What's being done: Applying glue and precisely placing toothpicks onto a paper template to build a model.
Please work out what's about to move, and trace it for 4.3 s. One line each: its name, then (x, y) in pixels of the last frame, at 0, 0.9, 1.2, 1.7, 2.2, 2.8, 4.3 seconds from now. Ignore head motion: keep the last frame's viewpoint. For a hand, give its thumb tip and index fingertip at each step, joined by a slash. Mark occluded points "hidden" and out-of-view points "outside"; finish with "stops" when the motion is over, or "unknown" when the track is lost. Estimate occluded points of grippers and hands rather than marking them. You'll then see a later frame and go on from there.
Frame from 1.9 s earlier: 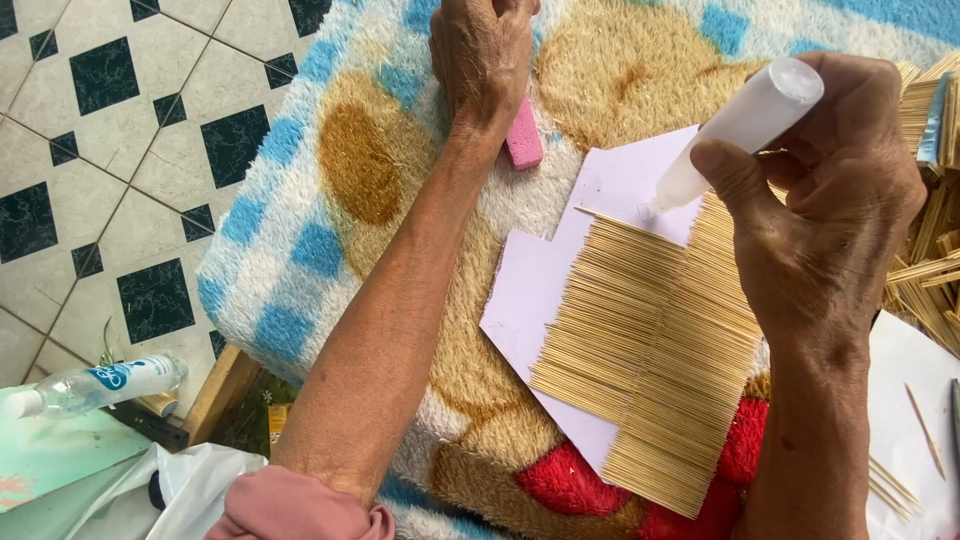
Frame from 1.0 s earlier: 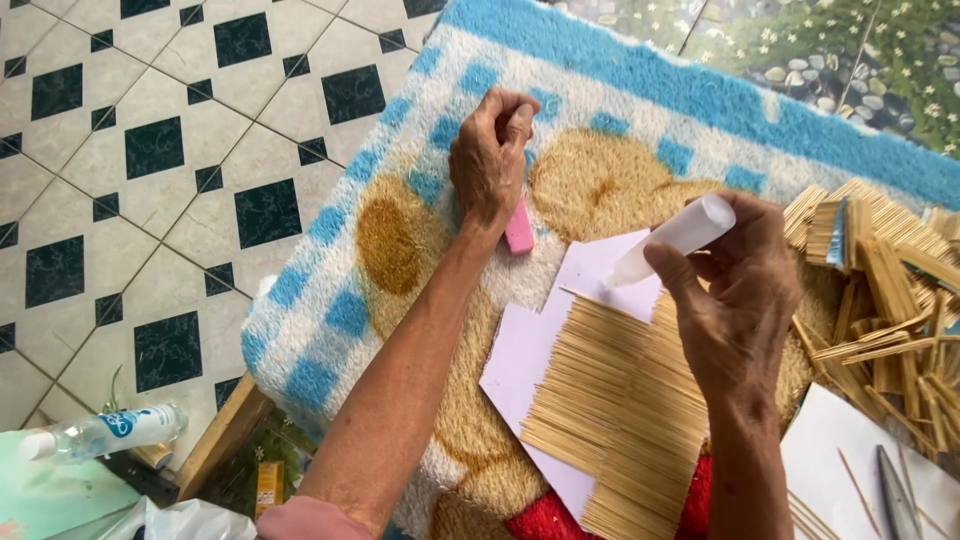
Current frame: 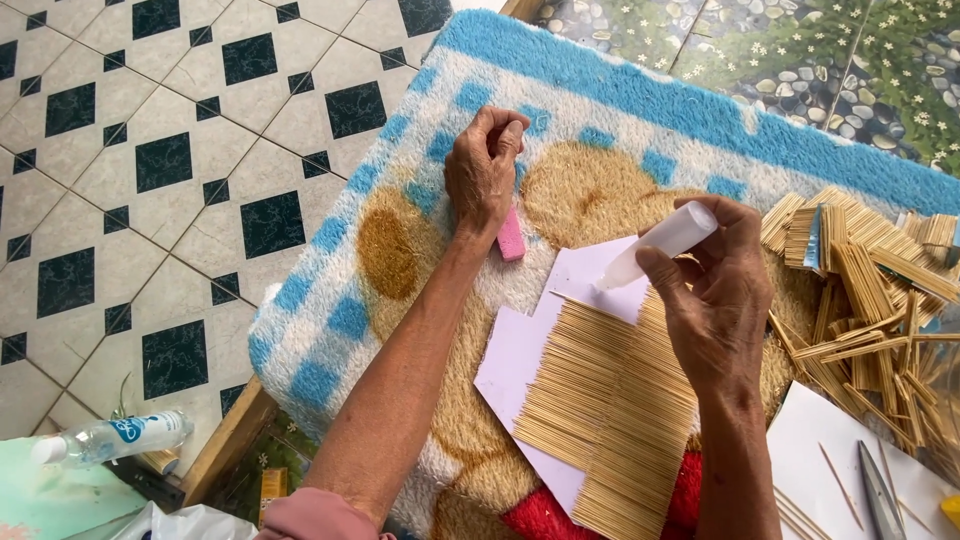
translucent white glue bottle: (658, 245) (658, 244) (657, 247) (663, 252) (662, 257) (659, 257) (667, 262)
right hand: (634, 267)/(693, 212) (633, 264)/(693, 212) (632, 267)/(690, 217) (637, 271)/(685, 217) (636, 274)/(677, 217) (635, 277)/(662, 214) (645, 278)/(685, 228)

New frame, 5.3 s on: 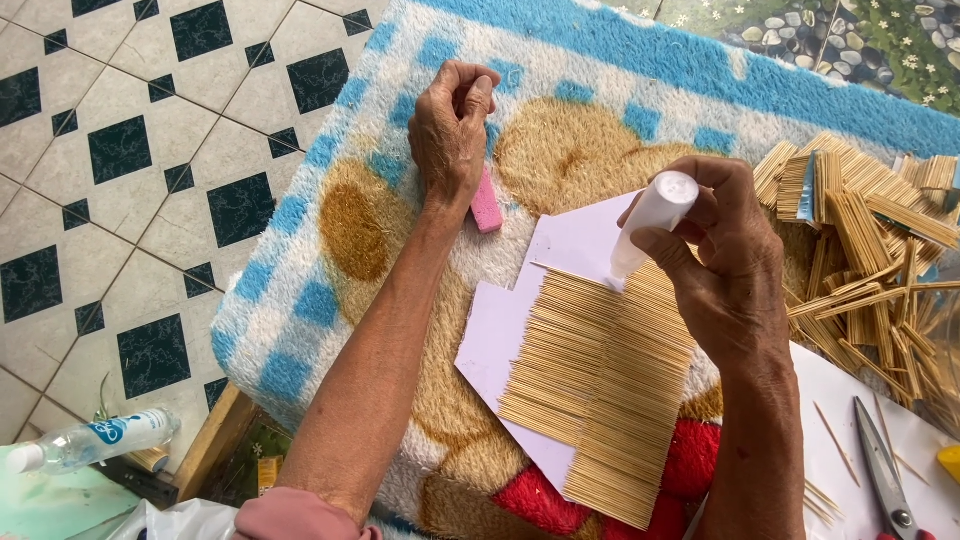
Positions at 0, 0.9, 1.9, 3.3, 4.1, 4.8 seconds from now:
translucent white glue bottle: (653, 224) (669, 207) (652, 214) (651, 218) (681, 200) (705, 206)
right hand: (632, 240)/(672, 186) (644, 225)/(706, 161) (626, 229)/(700, 183) (624, 228)/(695, 186) (657, 212)/(726, 163) (735, 210)/(737, 142)

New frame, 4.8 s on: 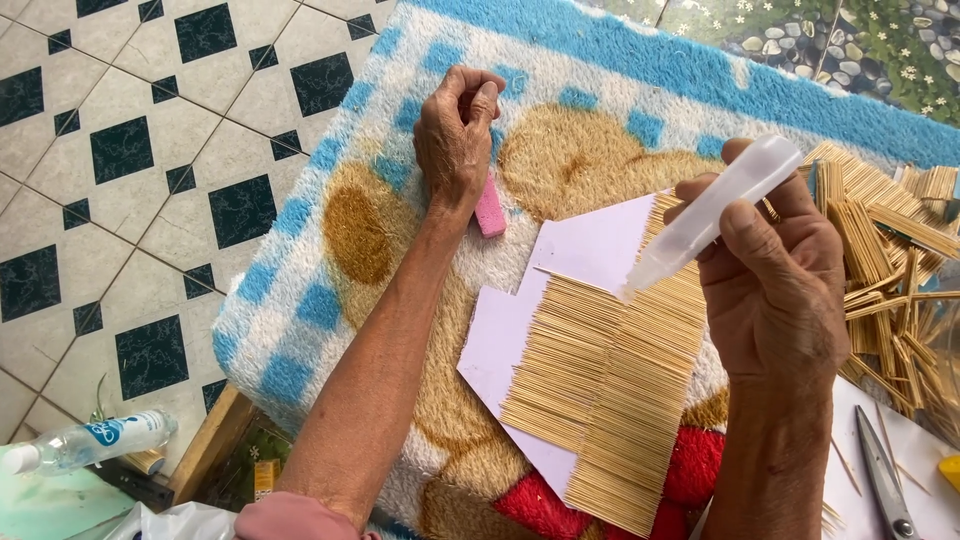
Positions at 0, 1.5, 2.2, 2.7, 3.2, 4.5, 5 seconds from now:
translucent white glue bottle: (711, 213) (658, 212) (658, 214) (659, 213) (657, 215) (658, 214) (648, 218)
right hand: (741, 216)/(743, 150) (631, 223)/(686, 179) (631, 224)/(683, 183) (632, 221)/(684, 184) (630, 224)/(684, 182) (635, 222)/(685, 183) (623, 229)/(668, 189)

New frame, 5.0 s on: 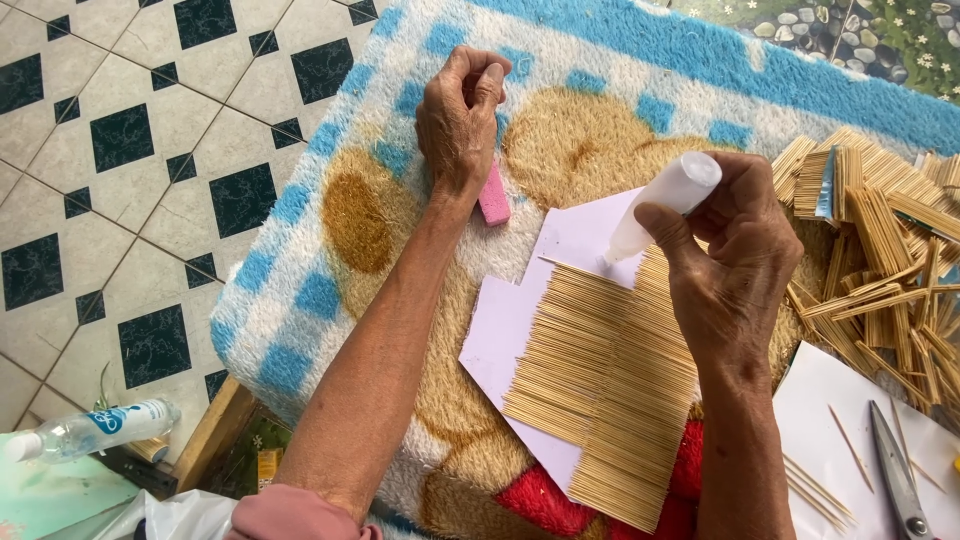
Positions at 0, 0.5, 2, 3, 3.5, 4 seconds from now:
translucent white glue bottle: (663, 206) (661, 207) (673, 204) (645, 196) (659, 199) (672, 200)
right hand: (636, 217)/(685, 175) (637, 214)/(686, 182) (643, 211)/(699, 173) (614, 212)/(680, 167) (631, 206)/(694, 164) (643, 208)/(702, 162)

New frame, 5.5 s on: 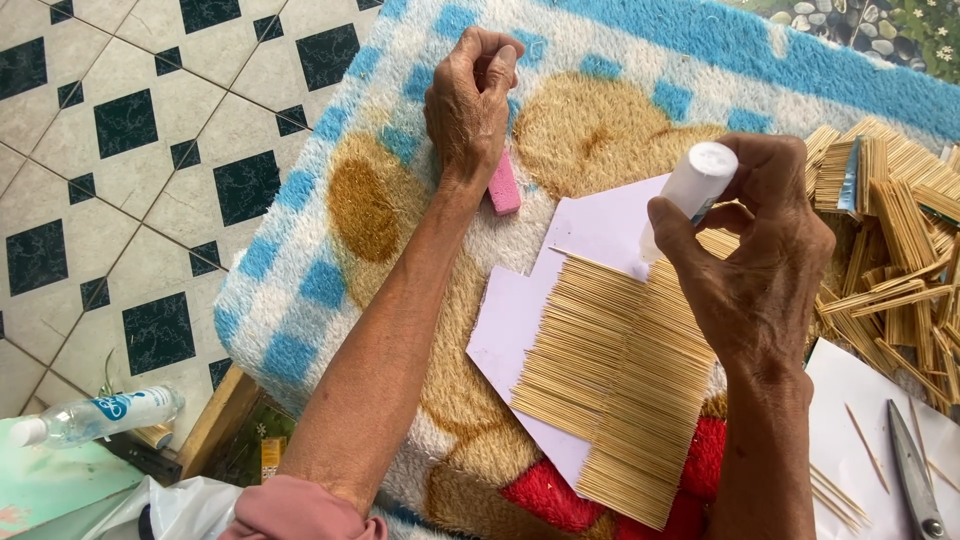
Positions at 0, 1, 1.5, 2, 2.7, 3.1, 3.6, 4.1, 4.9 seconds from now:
translucent white glue bottle: (687, 199) (676, 204) (687, 188) (651, 191) (681, 195) (661, 190) (700, 193) (703, 193) outside
left hand: (510, 53)/(516, 51) (509, 52)/(515, 50) (509, 53)/(515, 51) (510, 51)/(516, 50) (510, 52)/(516, 51) (513, 50)/(518, 48) (509, 50)/(517, 49) (513, 51)/(520, 51) (527, 42)/(540, 33)
right hand: (655, 208)/(719, 161) (647, 217)/(709, 167) (644, 201)/(734, 158) (617, 215)/(693, 159) (649, 194)/(724, 158) (630, 204)/(707, 162) (664, 204)/(731, 156) (667, 201)/(738, 156) outside

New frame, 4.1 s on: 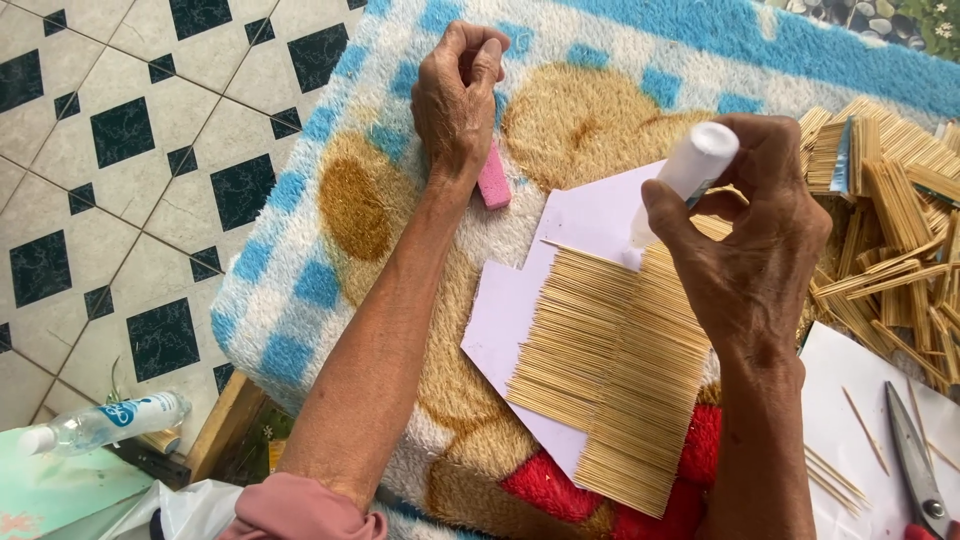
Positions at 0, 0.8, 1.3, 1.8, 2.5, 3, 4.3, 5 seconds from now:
translucent white glue bottle: (682, 181) outside outside outside hidden hidden hidden hidden
left hand: (493, 46)/(501, 45) (506, 36)/(519, 27) (512, 38)/(525, 29) (512, 37)/(521, 26) (527, 26)/(536, 22) (501, 45)/(508, 44) (509, 45)/(515, 43) (513, 44)/(516, 44)
right hand: (649, 191)/(714, 144) outside outside outside outside (650, 243)/(626, 246) (665, 265)/(633, 260) (659, 279)/(625, 259)

